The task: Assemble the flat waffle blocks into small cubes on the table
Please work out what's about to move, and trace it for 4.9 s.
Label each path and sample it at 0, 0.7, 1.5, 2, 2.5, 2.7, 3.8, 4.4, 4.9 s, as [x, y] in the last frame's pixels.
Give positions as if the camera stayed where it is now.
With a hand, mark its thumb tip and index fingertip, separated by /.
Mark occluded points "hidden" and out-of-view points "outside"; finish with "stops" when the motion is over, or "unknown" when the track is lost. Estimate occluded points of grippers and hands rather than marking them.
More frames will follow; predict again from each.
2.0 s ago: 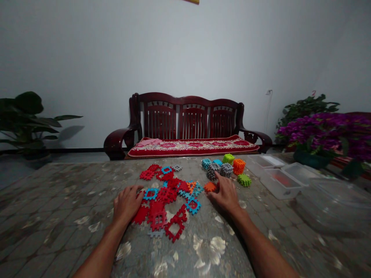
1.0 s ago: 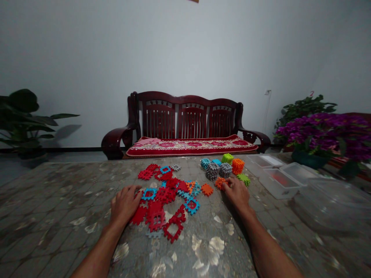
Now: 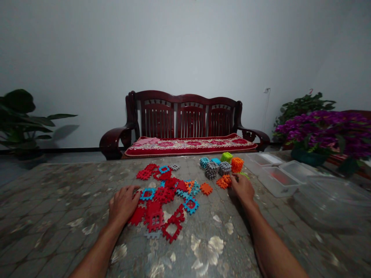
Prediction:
orange waffle block with holes: [226, 180] [226, 180] [223, 181] [224, 181] [220, 181] [221, 182] stops
right hand: [232, 176]/[231, 175] [225, 184]/[226, 175] [224, 186]/[224, 174] [224, 186]/[223, 176] [220, 187]/[221, 174] [220, 187]/[222, 177] [227, 192]/[217, 182] [225, 195]/[218, 182] [226, 192]/[217, 180]

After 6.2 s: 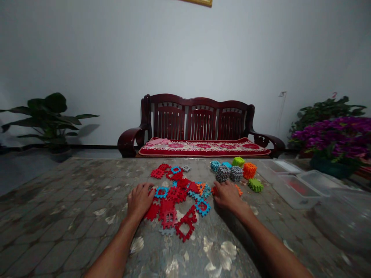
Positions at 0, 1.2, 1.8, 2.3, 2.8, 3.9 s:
orange waffle block: [215, 190] hidden [234, 189] stops
blue waffle frame block: [162, 192] [162, 192] [162, 192] [161, 190] [159, 187] [156, 176]
bunch of red waffle blocks: [169, 206] [169, 206] [169, 206] [171, 203] [168, 194] [169, 189]
grey waffle block: [167, 231] [167, 231] [167, 231] [158, 224] [149, 218] [149, 201]
left hand: [151, 189]/[152, 186] [151, 189]/[152, 186] [151, 189]/[152, 186] [180, 202]/[178, 189] [179, 208]/[184, 200] [154, 205]/[148, 189]
right hand: [215, 196]/[214, 187] [223, 189]/[219, 182] [203, 193]/[199, 183] [206, 189]/[205, 182] [204, 192]/[202, 189] [201, 189]/[200, 185]

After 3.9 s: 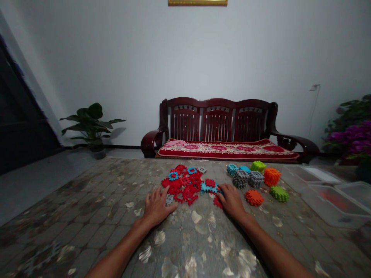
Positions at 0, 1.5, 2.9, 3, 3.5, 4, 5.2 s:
solid light blue waffle block: hidden [214, 188] [234, 160] [236, 158] [234, 162] [232, 167] [232, 167]
left hand: [173, 203]/[168, 188] [163, 189]/[167, 187] stops
right hand: [218, 193]/[216, 188] [219, 183]/[216, 178] unknown

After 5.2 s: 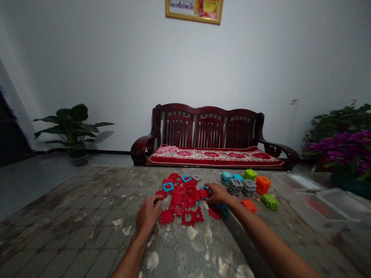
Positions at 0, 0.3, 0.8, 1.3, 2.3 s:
right hand: [208, 203]/[204, 185] [206, 202]/[201, 186] [202, 197]/[197, 190] [211, 195]/[207, 187] [218, 197]/[216, 190]

